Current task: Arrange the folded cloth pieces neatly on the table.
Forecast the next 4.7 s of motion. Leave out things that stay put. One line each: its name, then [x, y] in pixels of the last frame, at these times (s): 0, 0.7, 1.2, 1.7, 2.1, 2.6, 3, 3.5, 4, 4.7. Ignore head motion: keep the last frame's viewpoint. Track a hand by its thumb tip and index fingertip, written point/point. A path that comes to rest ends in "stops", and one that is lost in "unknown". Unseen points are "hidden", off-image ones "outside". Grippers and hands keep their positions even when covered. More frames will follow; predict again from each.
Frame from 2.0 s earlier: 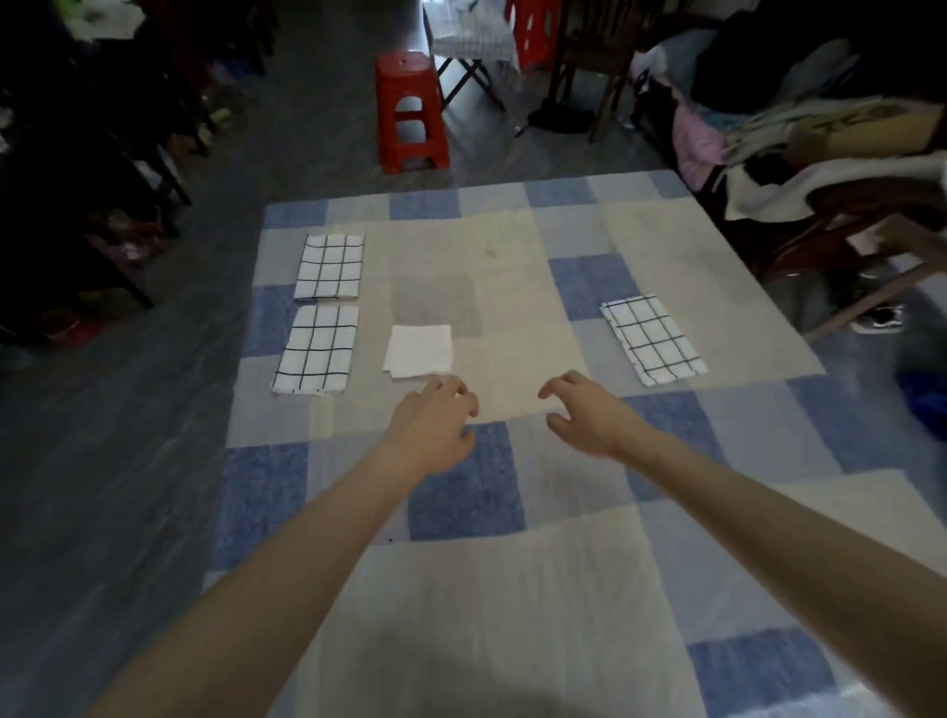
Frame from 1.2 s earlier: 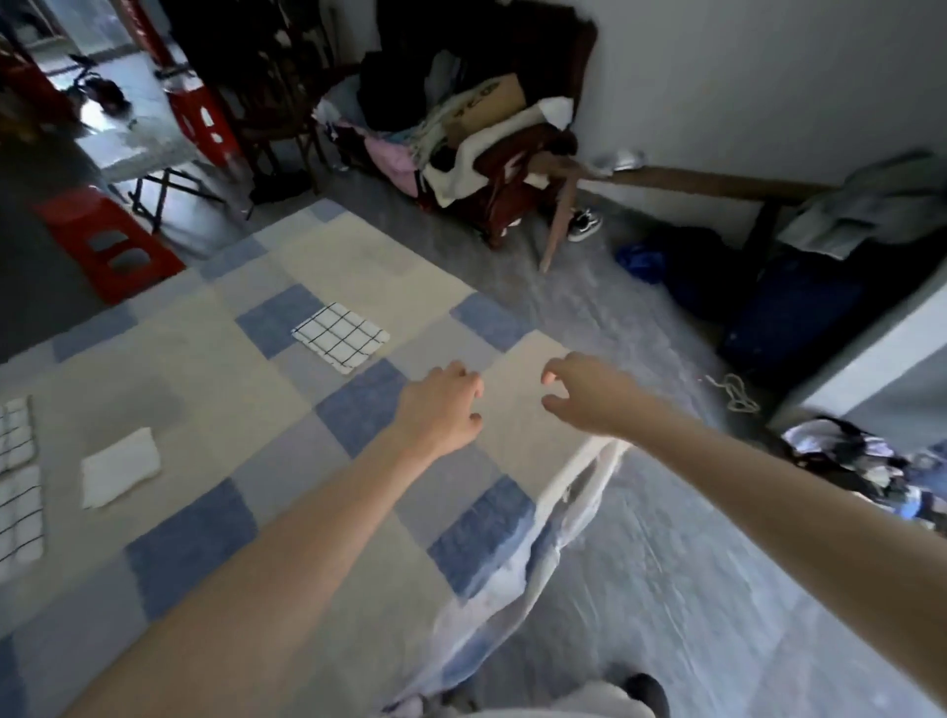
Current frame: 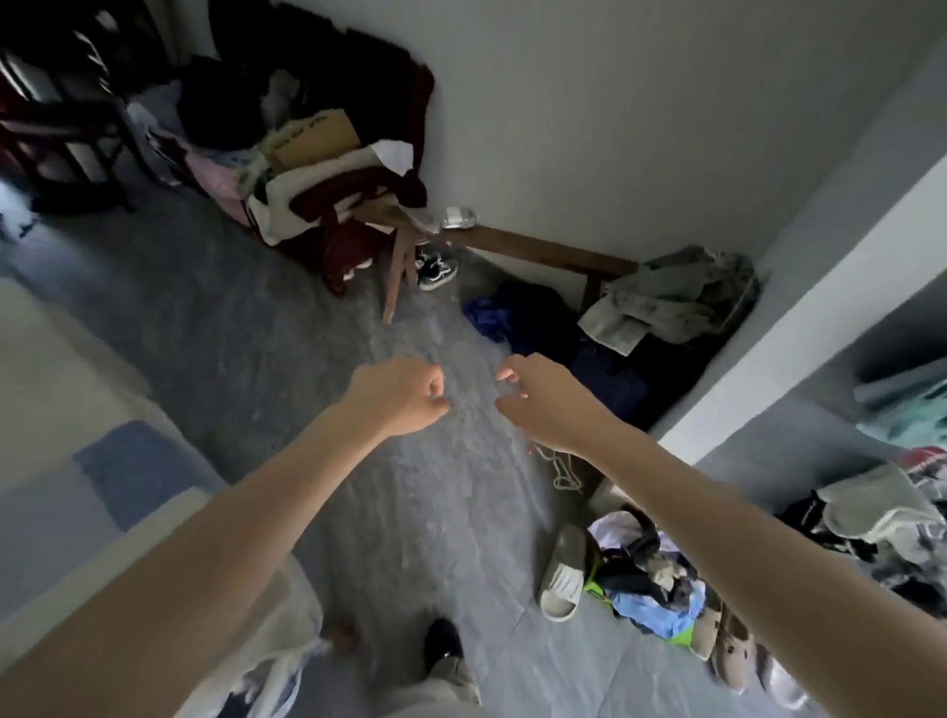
left hand: [446, 391]/[441, 388] [311, 326]/[307, 326] [206, 319]/[201, 331] outside outside outside outside outside outside outside
right hand: [499, 397]/[499, 374] [316, 304]/[312, 295] [215, 285]/[195, 285] [33, 327]/[11, 333] outside outside outside outside outside outside

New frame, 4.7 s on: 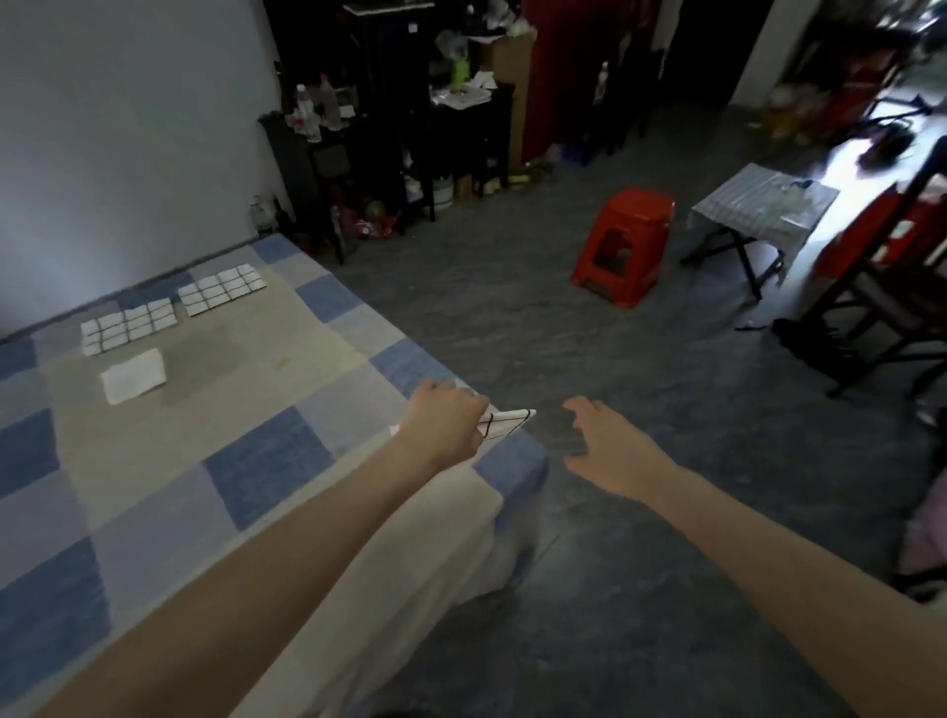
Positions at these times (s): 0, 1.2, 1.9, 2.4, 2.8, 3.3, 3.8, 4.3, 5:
folded white grid-patterned cloth: [476, 425] [609, 259] [525, 220] [509, 184] [463, 188] [348, 196] [295, 217] [235, 274] [216, 248]
left hand: [470, 424]/[470, 419] [599, 264]/[595, 262] [509, 230]/[499, 230] [481, 210]/[472, 213] [429, 217]/[420, 219] [316, 237]/[310, 242] [272, 276]/[279, 279] [236, 343]/[236, 356] [245, 329]/[220, 342]
right hand: [566, 456]/[564, 406] [642, 262]/[634, 245] [527, 212]/[508, 201] [496, 191]/[473, 184] [447, 195]/[424, 190] [321, 200]/[294, 202] [251, 225]/[224, 229] [195, 237]/[170, 246] [186, 260]/[163, 276]

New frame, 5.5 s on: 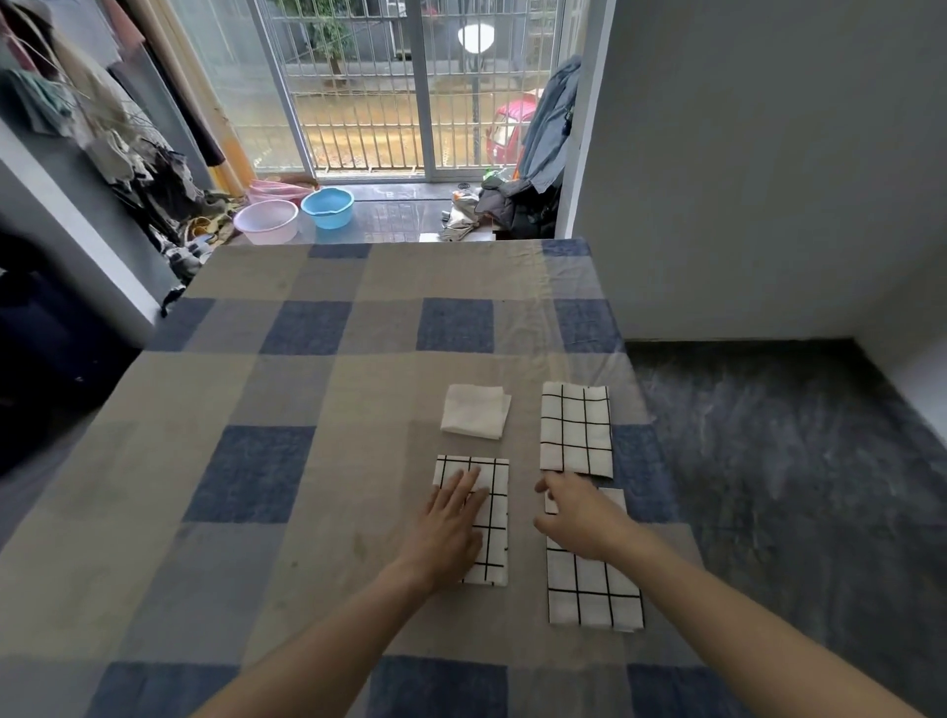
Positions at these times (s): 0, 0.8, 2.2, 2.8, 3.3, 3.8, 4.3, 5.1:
folded white grid-patterned cloth: [592, 560] [590, 561] [587, 549] [591, 582] stops
small folded plain white cloth: [475, 412] [475, 412] [478, 412] [480, 414] [482, 413] [488, 411] [496, 425] [494, 427]
left hand: [480, 527]/[486, 481] [441, 473]/[428, 443] [466, 430]/[470, 429] [451, 419]/[440, 413] [467, 423]/[449, 409] [471, 415]/[467, 408] [484, 434]/[474, 416] [484, 447]/[475, 407]
right hand: [532, 514]/[535, 482] [568, 500]/[566, 486] [565, 485]/[564, 481] [570, 518]/[571, 498] [584, 477]/[583, 475] [580, 486]/[586, 476] [593, 448]/[608, 450] [598, 466]/[605, 437]

